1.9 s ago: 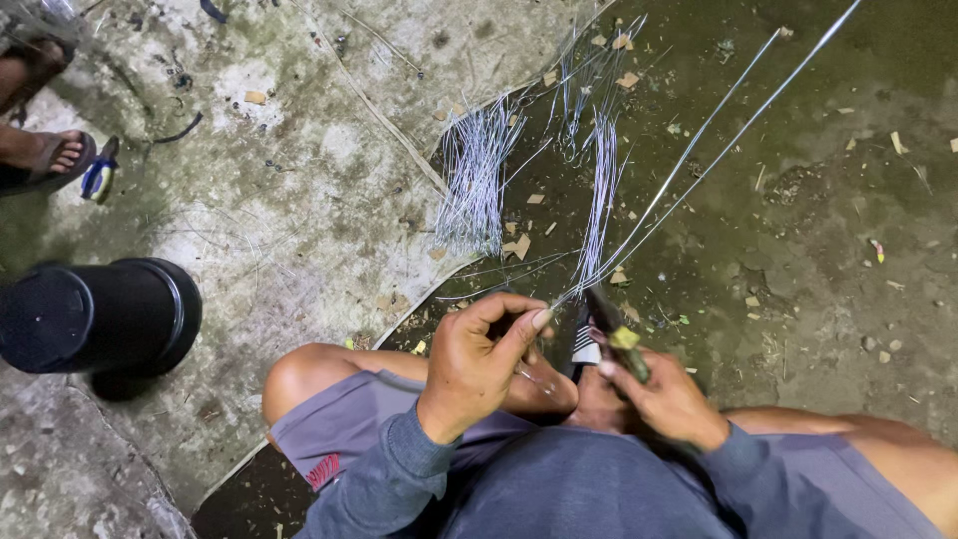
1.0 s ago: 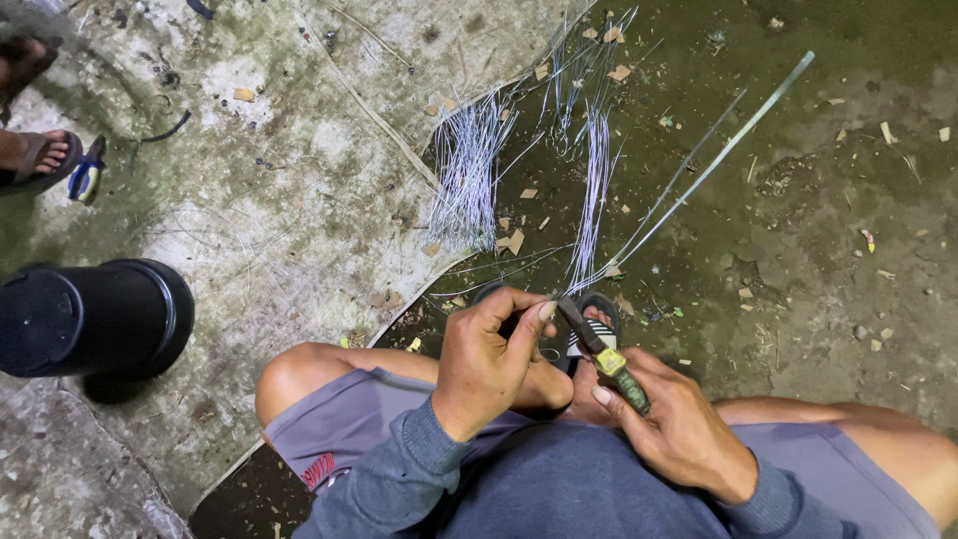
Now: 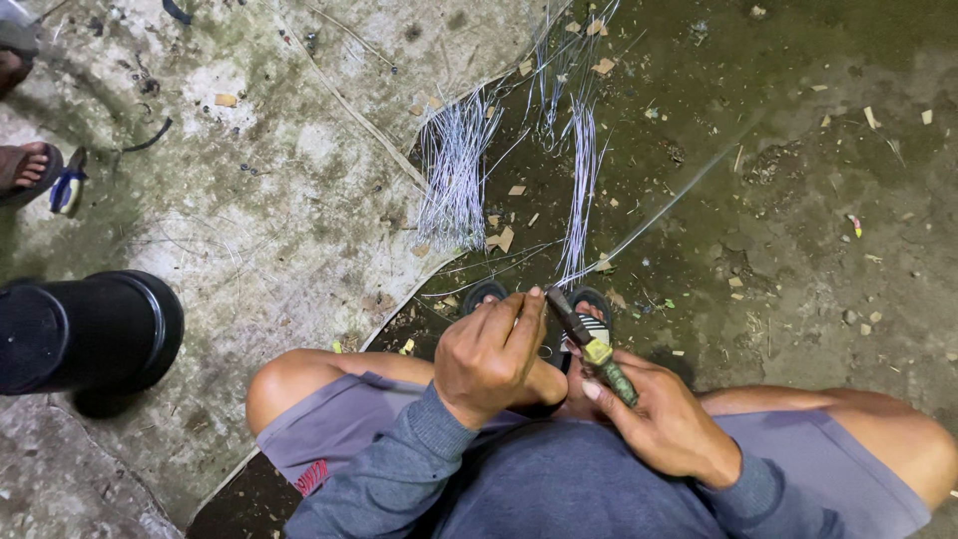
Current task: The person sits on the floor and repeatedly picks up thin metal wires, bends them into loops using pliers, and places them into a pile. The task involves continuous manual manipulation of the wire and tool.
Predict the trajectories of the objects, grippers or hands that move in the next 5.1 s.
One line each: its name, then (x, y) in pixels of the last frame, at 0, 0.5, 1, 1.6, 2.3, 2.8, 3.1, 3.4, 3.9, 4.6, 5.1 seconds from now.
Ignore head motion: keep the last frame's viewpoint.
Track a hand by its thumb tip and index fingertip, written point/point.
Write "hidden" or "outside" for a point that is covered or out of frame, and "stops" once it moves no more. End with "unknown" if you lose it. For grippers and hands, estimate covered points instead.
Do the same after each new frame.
yellow-green handled pliers: (594, 349) (597, 352) (600, 355) (601, 361) (607, 353) (602, 356) (601, 356) (599, 357) (599, 334) (570, 343) (576, 361)
looped bunch of thin wires: (644, 228) (627, 226) (672, 205) (679, 214) (703, 190) (687, 182) (687, 185) (704, 175) (634, 156) (609, 150) (638, 245)
left hand: (540, 316)/(535, 289) (544, 314)/(540, 296) (545, 312)/(545, 303) (546, 311)/(553, 315) (547, 316)/(553, 309) (543, 312)/(553, 314) (543, 313)/(554, 314) (541, 313)/(550, 308) (525, 297)/(538, 296) (527, 319)/(540, 311) (558, 345)/(568, 349)
right hand: (592, 391)/(583, 375) (594, 387)/(586, 364) (589, 396)/(576, 379) (593, 392)/(590, 381) (592, 392)/(581, 380) (594, 386)/(594, 375) (593, 388)/(590, 377) (589, 394)/(578, 376) (591, 371)/(581, 359) (573, 343)/(572, 325) (570, 321)/(564, 323)

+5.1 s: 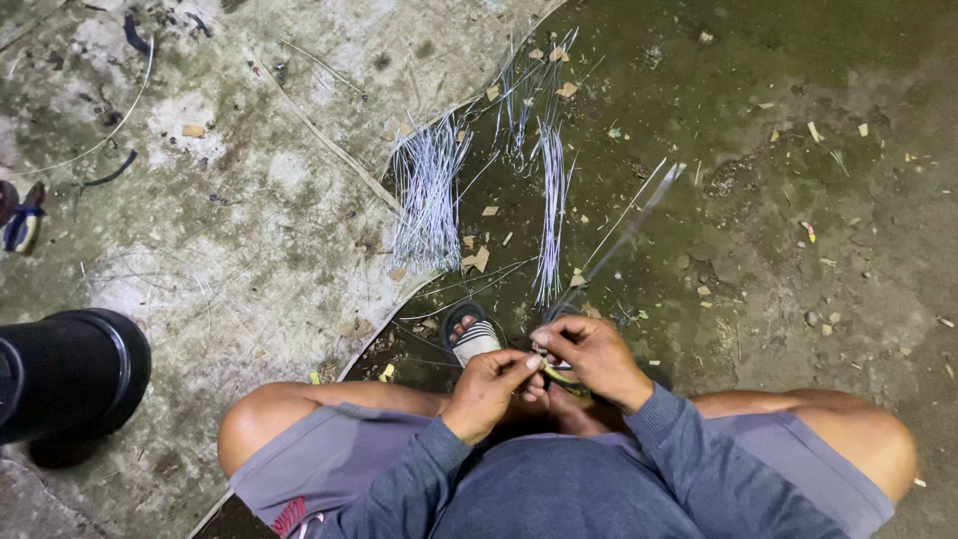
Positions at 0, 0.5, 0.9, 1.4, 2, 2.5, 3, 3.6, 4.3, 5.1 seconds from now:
looped bunch of thin wires: (602, 262) (582, 272) (564, 265) (559, 127) hidden hidden hidden hidden hidden hidden
looped bunch of thin wires: hidden hidden hidden hidden hidden hidden (548, 318) (590, 350) (589, 295) (600, 251)
left hand: (532, 363)/(541, 366) (529, 363)/(537, 372) (514, 340)/(529, 348) (487, 387)/(492, 377) (495, 387)/(497, 384) (494, 379)/(497, 372) (503, 362)/(502, 359) (524, 293)/(525, 277) (558, 313)/(570, 291) (553, 306)/(577, 306)
right hand: (542, 338)/(536, 341) (546, 323)/(539, 329) (543, 310)/(539, 314) (554, 161)/(553, 165) (551, 314)/(562, 315) (549, 312)/(555, 313) (570, 314)/(574, 320) (613, 360)/(602, 347) (597, 303)/(597, 290) (660, 184)/(658, 189)

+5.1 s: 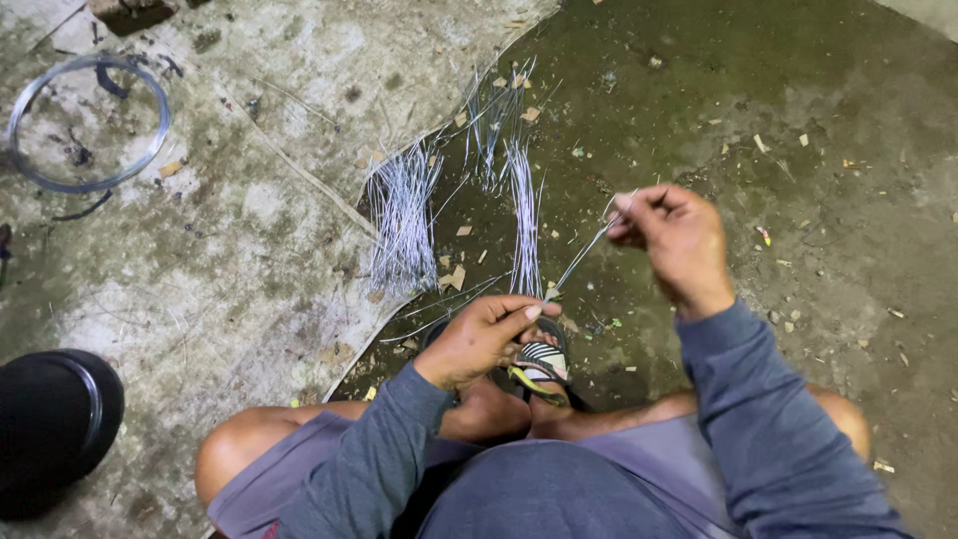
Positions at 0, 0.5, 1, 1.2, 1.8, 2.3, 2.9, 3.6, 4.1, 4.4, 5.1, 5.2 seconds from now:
looped bunch of thin wires: (576, 260) (573, 242) (578, 253) (581, 250) (584, 250) (568, 254) (569, 266) (573, 287) (564, 298) (566, 309) (541, 318) (539, 325)
left hand: (535, 313)/(558, 313) (525, 300)/(550, 307) (534, 305)/(556, 315) (533, 304)/(558, 314) (536, 305)/(556, 318) (516, 318)/(531, 337) (501, 332)/(508, 342) (554, 309)/(550, 292) (544, 315)/(547, 301) (541, 327)/(547, 312) (535, 334)/(538, 321) (541, 345)/(546, 336)
right hand: (627, 198)/(626, 203) (634, 144)/(637, 151) (665, 128)/(671, 142) (675, 125)/(678, 140) (686, 119)/(685, 128) (643, 178)/(615, 179) (602, 233)/(597, 235) (572, 290)/(566, 295) (648, 286)/(665, 272) (603, 298)/(605, 287) (555, 396)/(563, 347) (575, 324)/(555, 310)

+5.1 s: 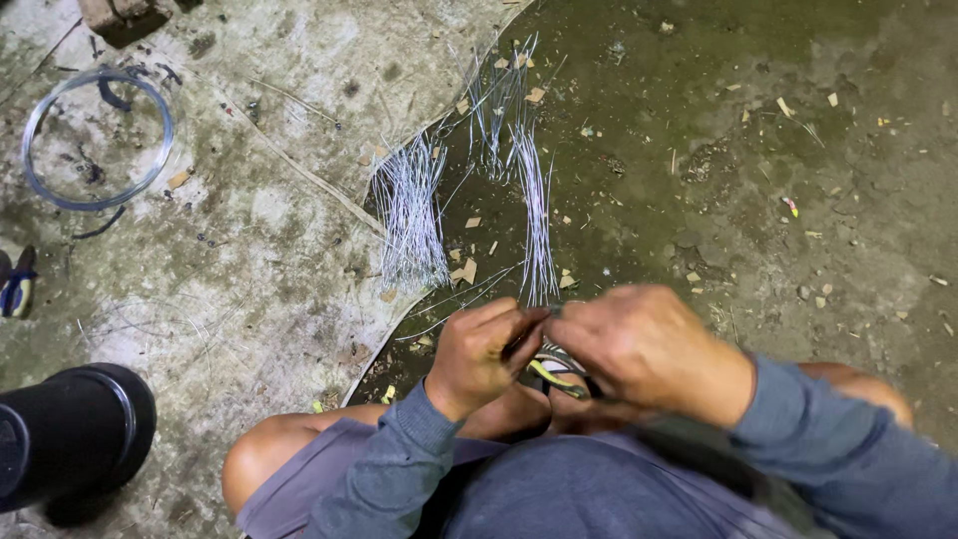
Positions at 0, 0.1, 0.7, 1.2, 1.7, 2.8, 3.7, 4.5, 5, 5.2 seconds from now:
yellow-green handled pliers: (551, 374) (551, 374) (551, 374) (551, 374) (551, 374) (551, 374) (551, 374) (539, 356) (639, 216) (635, 220)
looped bunch of thin wires: (546, 311) (544, 319) (551, 337) (558, 337) (561, 339) (567, 343) (527, 297) (491, 273) (523, 277) (549, 279)
left hand: (541, 329)/(542, 315) (548, 340)/(552, 331) (540, 342)/(542, 335) (541, 342)/(542, 335) (545, 337)/(546, 335) (541, 354)/(549, 349) (510, 302)/(515, 299) (475, 283)/(479, 279) (497, 289)/(504, 286) (525, 291)/(533, 292)
right hand: (565, 392)/(570, 341) (582, 316)/(560, 303) (572, 393)/(569, 340) (585, 390)/(566, 374) (573, 370)/(560, 360) (572, 325)/(562, 334) (556, 353)/(560, 322) (552, 368)/(558, 325) (589, 290)/(592, 235) (581, 282)/(595, 218)

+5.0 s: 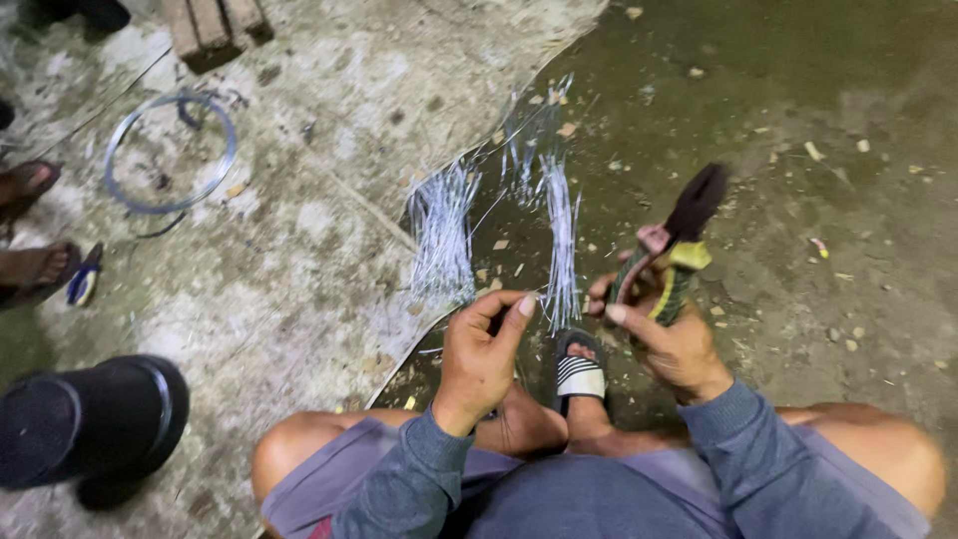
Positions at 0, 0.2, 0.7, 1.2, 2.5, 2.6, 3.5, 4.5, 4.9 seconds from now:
yellow-green handled pliers: (672, 247) (691, 246) (807, 177) (640, 328) (569, 303) (568, 302) (658, 270) (635, 274) (601, 295)
looped bunch of thin wires: (554, 296) (579, 299) (605, 353) (525, 282) (531, 273) (529, 273) (579, 325) (660, 199) (685, 217)
left hand: (528, 304)/(536, 303) (555, 309)/(563, 312) (576, 360)/(588, 352) (523, 302)/(534, 269) (525, 274)/(545, 230) (525, 273)/(545, 228) (585, 336)/(598, 320) (563, 344)/(562, 318) (558, 346)/(559, 324)
right hand: (618, 316)/(624, 264) (611, 303)/(628, 244) (718, 262)/(706, 227) (637, 353)/(642, 337) (589, 298)/(603, 282) (591, 292)/(602, 279) (602, 309)/(586, 302) (587, 313)/(582, 305) (579, 340)/(577, 334)

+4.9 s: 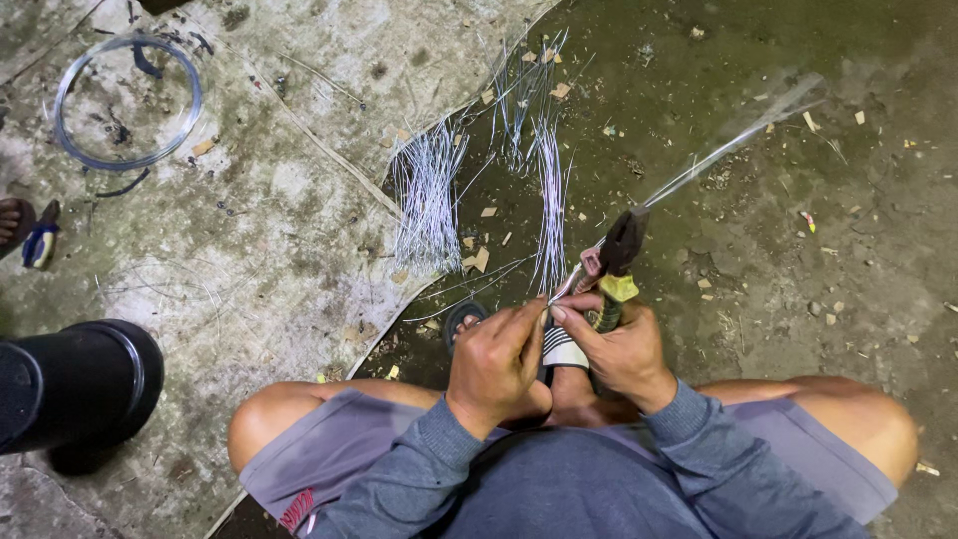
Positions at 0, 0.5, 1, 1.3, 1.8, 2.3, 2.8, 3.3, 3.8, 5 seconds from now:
yellow-green handled pliers: (611, 275) (577, 319) (593, 350) (584, 358) (580, 359) (582, 357) stops
looped bunch of thin wires: (674, 184) (626, 197) (688, 199) (677, 189) (646, 178) (636, 174) (637, 175) (632, 187) (636, 212) (614, 263)
left hand: (540, 321)/(542, 298) (537, 320)/(547, 314) (506, 312)/(506, 288) (511, 319)/(514, 296) (516, 319)/(516, 299) (524, 313)/(526, 304) (524, 310)/(530, 306) (528, 308)/(542, 319) (524, 313)/(539, 323) (534, 319)/(538, 310)
right hand: (561, 314)/(559, 307) (571, 325)/(564, 298) (587, 387)/(574, 372) (579, 395)/(560, 370) (573, 397)/(567, 373) (576, 400)/(563, 373) (573, 397)/(565, 373) (569, 382)/(568, 360) (574, 375)/(569, 350) (577, 379)/(576, 356)

